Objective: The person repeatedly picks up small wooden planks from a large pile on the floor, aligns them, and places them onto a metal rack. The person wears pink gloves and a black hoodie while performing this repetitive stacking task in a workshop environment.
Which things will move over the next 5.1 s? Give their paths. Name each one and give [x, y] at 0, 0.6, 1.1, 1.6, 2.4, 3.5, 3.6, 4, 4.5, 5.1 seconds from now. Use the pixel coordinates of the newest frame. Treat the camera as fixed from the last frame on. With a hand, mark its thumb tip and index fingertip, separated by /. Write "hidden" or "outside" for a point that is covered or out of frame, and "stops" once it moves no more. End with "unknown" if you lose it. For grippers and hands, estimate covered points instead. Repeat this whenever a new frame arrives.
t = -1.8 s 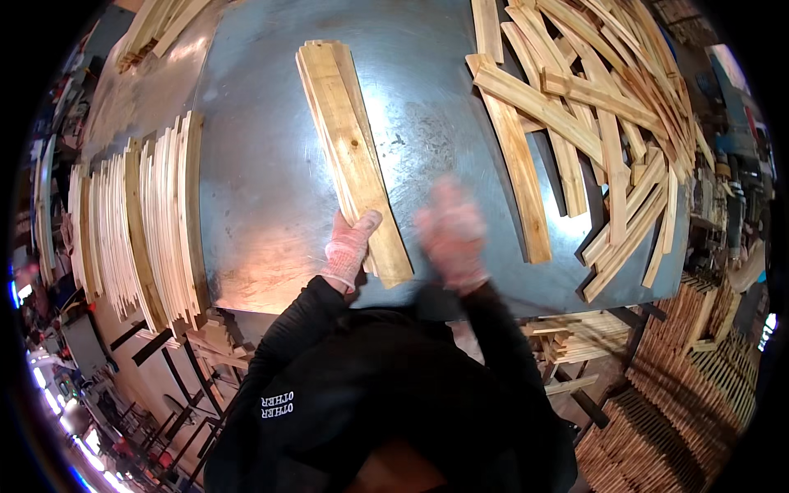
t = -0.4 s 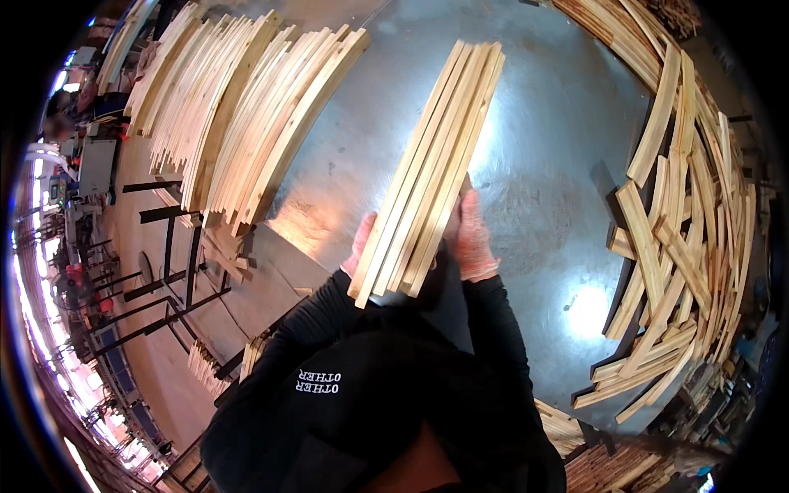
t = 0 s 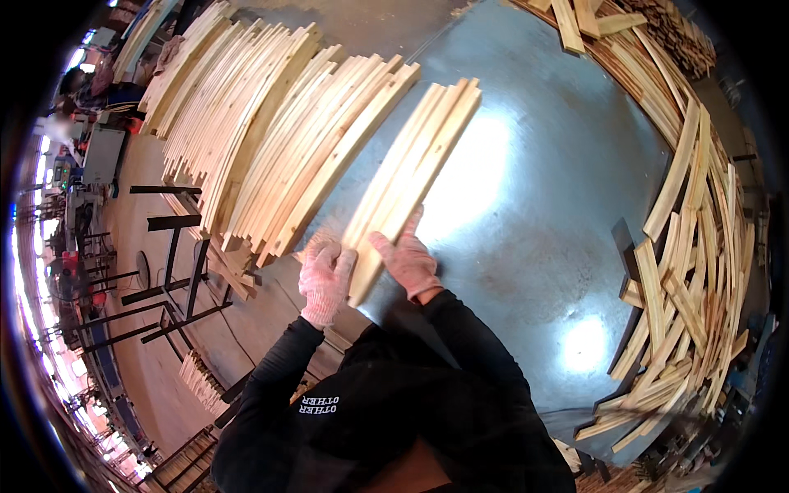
bundle of pale wooden planks: [404, 179] [357, 164] stops
bundle of wooden planks: hidden hidden hidden hidden [584, 303] [590, 305] [587, 297] [575, 283] [524, 261] [507, 256]
tan wooden plank: [685, 308] [685, 308] [614, 286] [634, 270] [596, 298] hidden hidden hidden hidden hidden
pale wooden plank: [684, 353] [684, 353] [667, 350] [652, 353] [618, 322] hidden hidden hidden hidden hidden
yellowish wooden plank: hidden hidden hidden hidden [665, 297] [670, 287] [657, 291] [607, 277] [590, 294] [590, 294]
left hand: [355, 264]/[334, 238] [465, 260]/[446, 225] [608, 286]/[607, 293] [626, 281]/[619, 276] [590, 307]/[579, 302] [597, 311]/[586, 294] [592, 307]/[579, 289] [580, 287]/[557, 269] [525, 269]/[497, 236] [464, 299]/[455, 279]
right hand: [375, 238]/[424, 210] [639, 317]/[659, 305] [671, 301]/[696, 281] [639, 354]/[660, 340] [660, 313]/[680, 296] [638, 331]/[654, 320] [613, 340]/[628, 325] [561, 324]/[593, 304] [490, 333]/[492, 321] [491, 314]/[494, 293]

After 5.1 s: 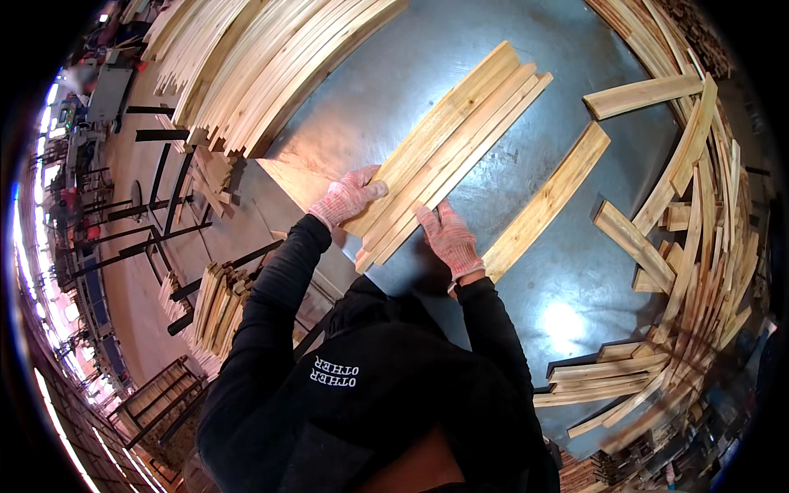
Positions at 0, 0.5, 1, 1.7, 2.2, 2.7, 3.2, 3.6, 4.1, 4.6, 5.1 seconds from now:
bundle of wooden planks: [444, 150] [453, 157] [428, 159] [353, 85] [359, 102] [350, 76] hidden hidden hidden hidden hidden
bundle of brown-streaked wooden planks: hidden hidden hidden hidden hidden hidden hidden hidden [479, 164] [463, 146] [465, 153]
dark-grained wooden plank: [635, 244] [635, 244] [635, 244] [635, 244] [635, 244] [635, 244] [635, 244] [635, 244] [635, 244] [620, 237] [473, 165]
yellowish wooden plank: [549, 203] [549, 203] [549, 203] [549, 203] [549, 203] [549, 203] [549, 203] [549, 203] [494, 177] hidden hidden
bark-marked wooden plank: hidden hidden hidden hidden [349, 104] [275, 136] [392, 120] [434, 140] [472, 147] hidden hidden
pale wooden plank: hidden hidden hidden hidden hidden hidden [516, 144] [466, 192] [476, 160] hidden hidden
left hand: [389, 187]/[388, 171] [399, 222]/[393, 178] [381, 226]/[398, 200] [299, 173]/[293, 154] [324, 180]/[310, 140] [246, 233]/[242, 193] [352, 189]/[368, 178] [373, 192]/[376, 169] [421, 227]/[411, 183] [415, 225]/[408, 185] [427, 235]/[429, 212]
right hand: [417, 208]/[431, 193] [412, 188]/[468, 176] [451, 184]/[441, 182] [314, 136]/[369, 119] [334, 136]/[366, 124] [301, 116]/[359, 109] [493, 201]/[493, 190] [506, 181]/[503, 179] [468, 178]/[498, 176] [618, 229]/[615, 222] [517, 198]/[515, 170]

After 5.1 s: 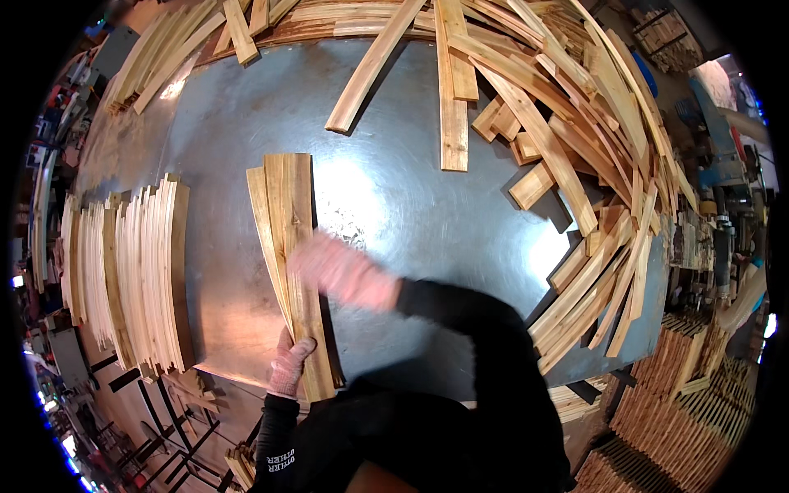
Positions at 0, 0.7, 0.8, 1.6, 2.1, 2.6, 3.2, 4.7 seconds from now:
bundle of brown-streaked wooden planks: [286, 261] [272, 255] [271, 256] [268, 256] [270, 244] [265, 244] [258, 251] [129, 297]
light wooden plank: hidden [503, 127] [476, 171] [317, 251] hidden hidden hidden hidden
yellow wood-grain plank: hidden [517, 105] [467, 129] [384, 261] [384, 261] [384, 261] [390, 269] hidden
tan wooden plank: [460, 49] [460, 49] [460, 49] [460, 49] [442, 22] [312, 139] [245, 263] hidden
left hand: [307, 341]/[302, 320] [294, 331]/[253, 318] [294, 333]/[254, 317] [292, 328]/[255, 313] [293, 334]/[244, 316] [288, 327]/[241, 310] [282, 322]/[247, 297] [110, 314]/[106, 313]
right hand: [334, 262]/[308, 248] [511, 173]/[492, 153] [453, 214]/[436, 193] [310, 294]/[322, 263] [446, 86]/[474, 63] [327, 248]/[351, 210] [411, 280]/[416, 236] [130, 313]/[145, 278]

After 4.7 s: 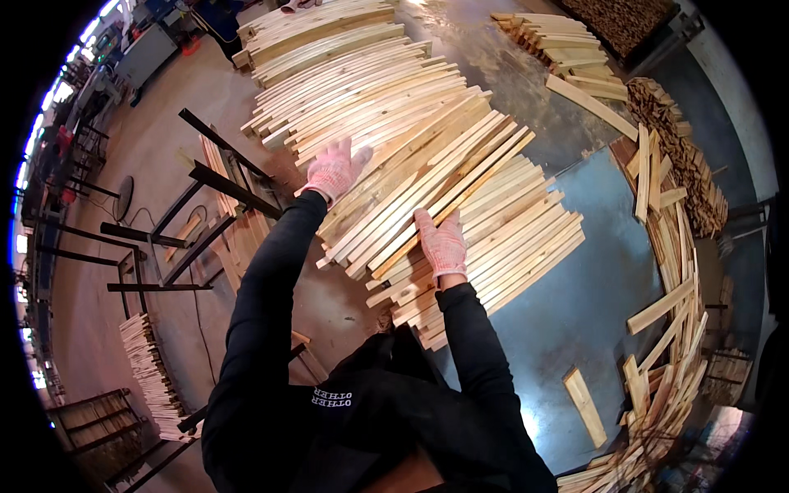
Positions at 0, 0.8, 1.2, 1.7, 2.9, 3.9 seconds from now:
bundle of brown-streaked wooden planks: [432, 197] [422, 200] [281, 115] [173, 220] [216, 204] [188, 191]
wide wooden plank: hidden [188, 166] [188, 166] [188, 166] [185, 136] hidden
thin pale wooden plank: hidden hidden hidden hidden [209, 213] [171, 202]
left hand: [370, 156]/[355, 139] [409, 208]/[403, 167] [261, 172]/[249, 124] [168, 230]/[171, 231] [213, 210]/[215, 215] [175, 211]/[177, 207]
right hand: [417, 210]/[460, 210] [431, 211]/[455, 207] [291, 166]/[343, 144] [182, 230]/[189, 206] [150, 107]/[156, 113] [171, 130]/[173, 122]

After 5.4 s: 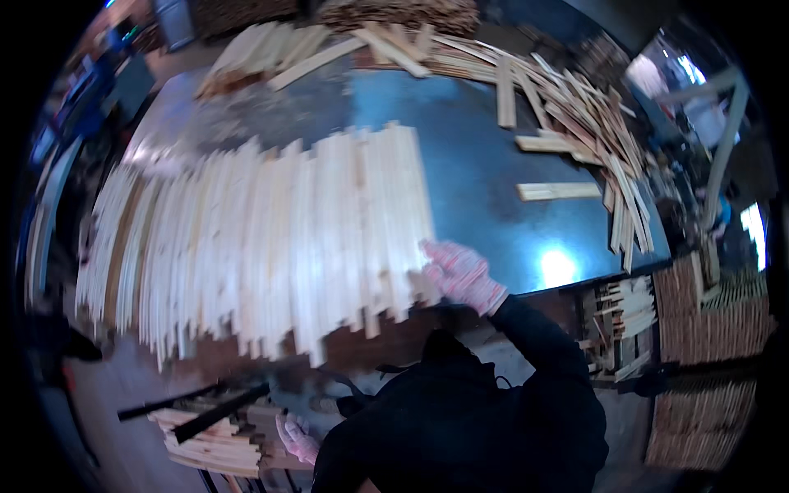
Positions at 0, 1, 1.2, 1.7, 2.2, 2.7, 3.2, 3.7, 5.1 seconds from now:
bundle of knotty wooden planks: hidden hidden hidden [524, 219] [542, 232] [548, 234] [572, 231] [563, 243] [485, 202]
golden wooden plank: [558, 191] [545, 176] [557, 197] [561, 194] [586, 211] hidden hidden hidden hidden
tan wooden plank: [549, 144] [565, 141] [553, 152] [539, 218] [556, 231] [562, 233] [577, 234] [576, 236] hidden
light wooden plank: hidden hidden hidden [638, 190] [609, 206] [567, 228] hidden hidden hidden
long pale wooden plank: hidden hidden hidden [616, 218] [616, 218] [615, 223] [575, 226] hidden hidden
left hand: [287, 426]/[281, 417] [537, 223]/[534, 227] [530, 231]/[529, 237] [521, 211]/[516, 216] [536, 225]/[541, 236] [548, 226]/[540, 228] [562, 226]/[560, 234] [563, 230]/[552, 229] [480, 229]/[454, 237]
right hand: [434, 270]/[431, 247] [549, 158]/[551, 137] [550, 159]/[553, 148] [609, 192]/[616, 185] [596, 224]/[594, 215] [611, 227]/[617, 219] [591, 247]/[591, 234] [626, 254]/[632, 248] [491, 207]/[486, 203]

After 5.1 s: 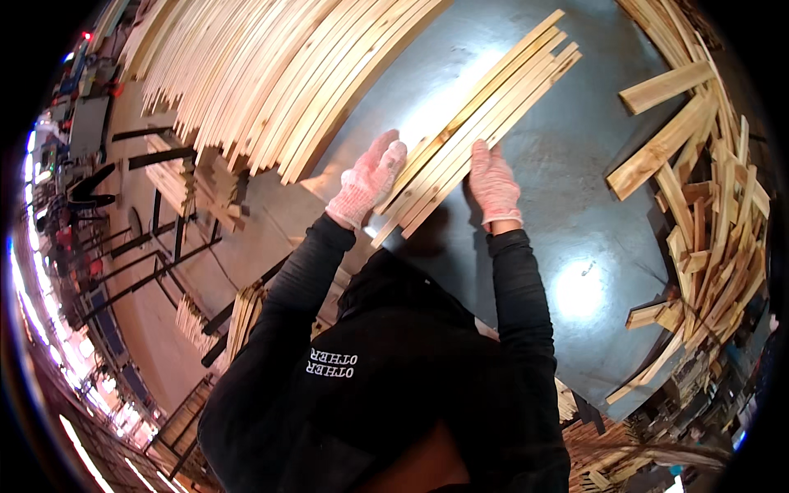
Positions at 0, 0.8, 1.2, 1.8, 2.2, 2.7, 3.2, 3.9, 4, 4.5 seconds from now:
bundle of knotty wooden planks: [475, 129] [492, 142] [551, 175] [536, 197] [532, 183] [495, 186] [199, 34] hidden hidden hidden
wooden plank with dark knot: [462, 117] [437, 74] [466, 130] [466, 130] [466, 130] [466, 130] [477, 121] [427, 9] outside [124, 209]
left hand: [403, 148]/[395, 134] [385, 160]/[382, 146] [478, 264]/[467, 214] [478, 222]/[500, 223] [503, 232]/[479, 193] [484, 200]/[481, 165] [197, 60]/[183, 40] [238, 106]/[233, 58] [241, 100]/[241, 56] [132, 198]/[137, 198]
right hand: [476, 141]/[497, 136] [473, 164]/[528, 163] [529, 196]/[573, 202] [540, 229]/[532, 207] [502, 236]/[513, 227] [497, 238]/[515, 224] [431, 149]/[485, 144] [392, 74]/[424, 65] [301, 66]/[326, 41] [163, 156]/[153, 144]

